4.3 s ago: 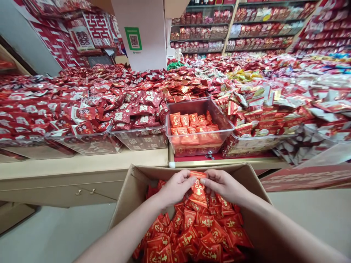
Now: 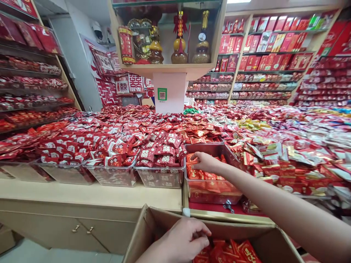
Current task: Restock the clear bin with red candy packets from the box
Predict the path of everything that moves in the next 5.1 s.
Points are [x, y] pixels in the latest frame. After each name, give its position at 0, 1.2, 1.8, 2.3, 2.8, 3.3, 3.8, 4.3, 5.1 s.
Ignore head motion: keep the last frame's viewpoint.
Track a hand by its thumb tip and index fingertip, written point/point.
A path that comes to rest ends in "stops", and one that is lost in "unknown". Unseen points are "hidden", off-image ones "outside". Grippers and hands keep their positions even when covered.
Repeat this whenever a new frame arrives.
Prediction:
red candy packet with gold lettering: hidden hidden hidden hidden [207, 251] [213, 217] [209, 220] [208, 218] [210, 166]
left hand: [207, 242]/[212, 237] [209, 242]/[214, 237] [207, 252]/[211, 250] unknown
right hand: [193, 168]/[192, 163] [194, 176]/[197, 173] [201, 165]/[202, 168] unknown

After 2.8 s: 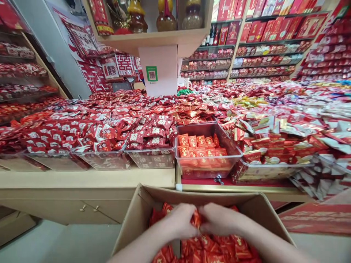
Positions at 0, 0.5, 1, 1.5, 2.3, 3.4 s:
red candy packet with gold lettering: [196, 218] [198, 191] [194, 193] [194, 192] [200, 146] hidden
right hand: [206, 236]/[204, 232] [205, 186]/[204, 197] [205, 194]/[199, 187] [201, 192]/[204, 196] [194, 140]/[197, 141] [189, 138]/[193, 138]

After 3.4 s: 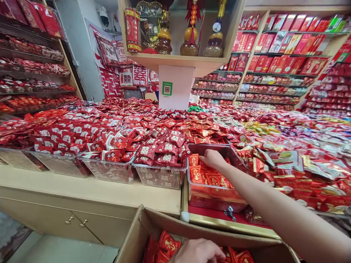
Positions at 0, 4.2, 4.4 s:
right hand: [201, 157]/[205, 158] [215, 200]/[207, 198] outside

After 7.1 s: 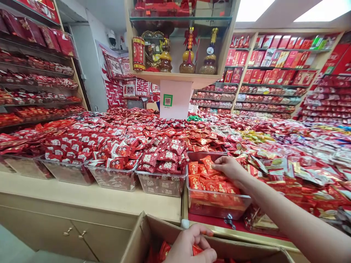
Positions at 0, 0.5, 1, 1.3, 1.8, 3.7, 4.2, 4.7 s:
red candy packet with gold lettering: [209, 165] [205, 171] [204, 170] hidden hidden hidden hidden hidden
left hand: [218, 258]/[213, 237] outside/[217, 247] outside/[221, 251] outside/[220, 254] outside/[223, 261] unknown
right hand: [212, 165]/[218, 165] [207, 172]/[209, 172] [205, 174]/[205, 167] [204, 179]/[203, 167] [207, 171]/[206, 170] [199, 173]/[193, 169] [196, 170]/[192, 166] [201, 164]/[198, 163]

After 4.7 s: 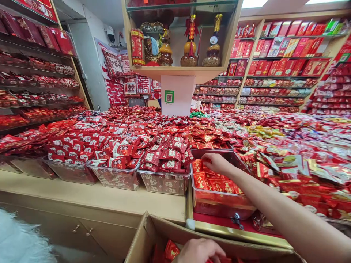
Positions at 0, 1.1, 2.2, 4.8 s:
red candy packet with gold lettering: hidden [213, 258] [245, 197] hidden
left hand: [224, 261]/[224, 248] [208, 223]/[217, 224] [217, 241]/[210, 212] unknown
right hand: [205, 162]/[201, 160] [226, 257]/[215, 250] [246, 200]/[244, 195] [225, 159]/[223, 161]

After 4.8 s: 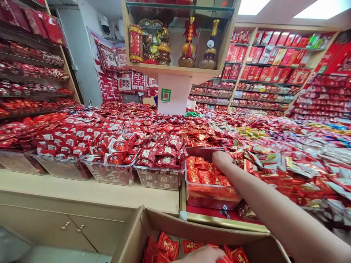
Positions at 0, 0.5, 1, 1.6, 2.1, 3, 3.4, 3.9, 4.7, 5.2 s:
red candy packet with gold lettering: hidden hidden [191, 194] [194, 199] [194, 202] [192, 197] [198, 198] [216, 157] hidden hidden
red candy packet with gold lettering: hidden [189, 206] [178, 203] [181, 207] [182, 209] [181, 213] [185, 215] [187, 218] [189, 219] [191, 221]
right hand: [217, 156]/[215, 158] [196, 183]/[198, 188] [213, 171]/[209, 164] [217, 164]/[212, 160] [216, 167]/[212, 158] [217, 160]/[213, 162] [201, 211]/[201, 197] [220, 156]/[215, 154] [218, 169]/[215, 168] [217, 171]/[216, 167]

